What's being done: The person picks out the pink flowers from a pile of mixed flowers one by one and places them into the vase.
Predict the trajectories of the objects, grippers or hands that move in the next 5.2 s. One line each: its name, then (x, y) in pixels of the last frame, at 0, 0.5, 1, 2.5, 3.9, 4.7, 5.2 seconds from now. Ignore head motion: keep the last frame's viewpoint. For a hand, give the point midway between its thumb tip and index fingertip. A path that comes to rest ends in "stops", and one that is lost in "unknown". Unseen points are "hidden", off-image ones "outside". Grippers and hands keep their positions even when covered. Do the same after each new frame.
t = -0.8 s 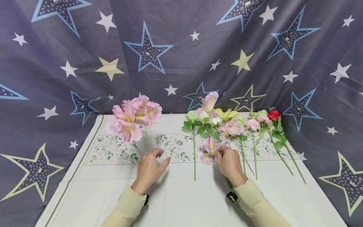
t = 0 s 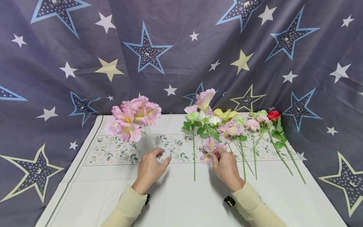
pink iris flower: (203, 105) (196, 108) (188, 111) (176, 118) (174, 115) (164, 110) (147, 103)
left hand: (164, 155) (165, 155) (169, 153) (181, 142) (174, 140) (164, 134) (151, 125)
right hand: (207, 154) (201, 159) (196, 164) (187, 172) (193, 159) stops

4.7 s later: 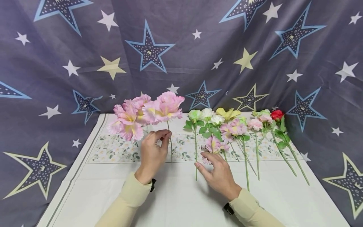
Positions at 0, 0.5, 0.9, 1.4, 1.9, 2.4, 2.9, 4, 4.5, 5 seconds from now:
pink iris flower: (166, 109) (149, 102) (129, 96) (112, 91) (107, 93) (107, 95) (124, 95) (142, 113) stops
left hand: (166, 133) (154, 124) (143, 116) (131, 111) (126, 113) (124, 120) (134, 113) (144, 131) (155, 139) (162, 146)

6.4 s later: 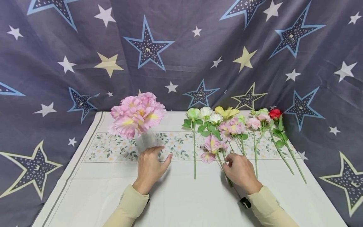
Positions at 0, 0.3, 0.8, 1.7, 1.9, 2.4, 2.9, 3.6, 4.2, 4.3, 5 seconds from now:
pink iris flower: (213, 148) (213, 148) (212, 148) (211, 138) (211, 134) (209, 128) (205, 125) (197, 124) (192, 126) (191, 126) (184, 129)
left hand: (164, 151) (164, 151) (163, 151) (165, 152) (165, 152) (166, 153) (167, 153) (170, 154) (177, 154) (178, 153) (184, 151)
right hand: (220, 163) (225, 171) (224, 176) (219, 168) (216, 165) (211, 160) (206, 159) (196, 158) (190, 159) (189, 160) (185, 164)

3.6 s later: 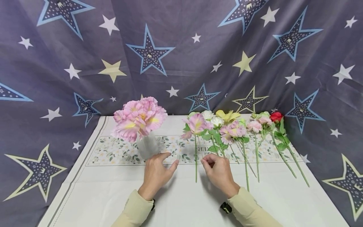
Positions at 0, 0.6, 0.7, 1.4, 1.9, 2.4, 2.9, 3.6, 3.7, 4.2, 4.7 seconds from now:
pink iris flower: (197, 127) (191, 128) (191, 129) (184, 132) (184, 132) (183, 134) (181, 132) (159, 118) (154, 116) (142, 114) (141, 113)
left hand: (171, 157) (178, 156) (179, 156) (185, 154) (183, 152) (178, 151) (171, 144) (151, 132) (147, 131) (136, 126) (136, 123)
right hand: (197, 160) (191, 162) (190, 163) (186, 166) (184, 166) (189, 162) (195, 160) (197, 158) stops

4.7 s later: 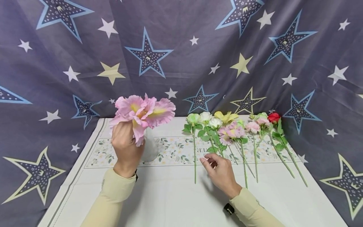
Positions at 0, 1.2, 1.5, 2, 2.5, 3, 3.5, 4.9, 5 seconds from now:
left hand: (135, 124) (138, 127) (139, 129) (144, 136) (152, 143) (159, 149) (163, 153) (162, 157) (162, 157)
right hand: (197, 158) (197, 159) (196, 160) (197, 160) (198, 159) (199, 159) (202, 158) (226, 154) (229, 153)

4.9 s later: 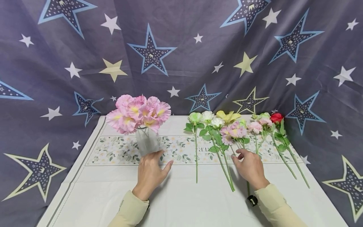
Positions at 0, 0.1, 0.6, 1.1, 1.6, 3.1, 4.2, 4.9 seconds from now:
pink iris flower: (234, 132) (234, 132) (234, 132) (234, 131) (234, 131) (218, 127) (201, 127) (192, 130)
left hand: (164, 156) (164, 156) (163, 156) (163, 156) (163, 156) (165, 157) (170, 158) (175, 157)
right hand: (228, 154) (232, 153) (242, 157) (245, 165) (245, 164) (226, 161) (211, 164) (202, 168)

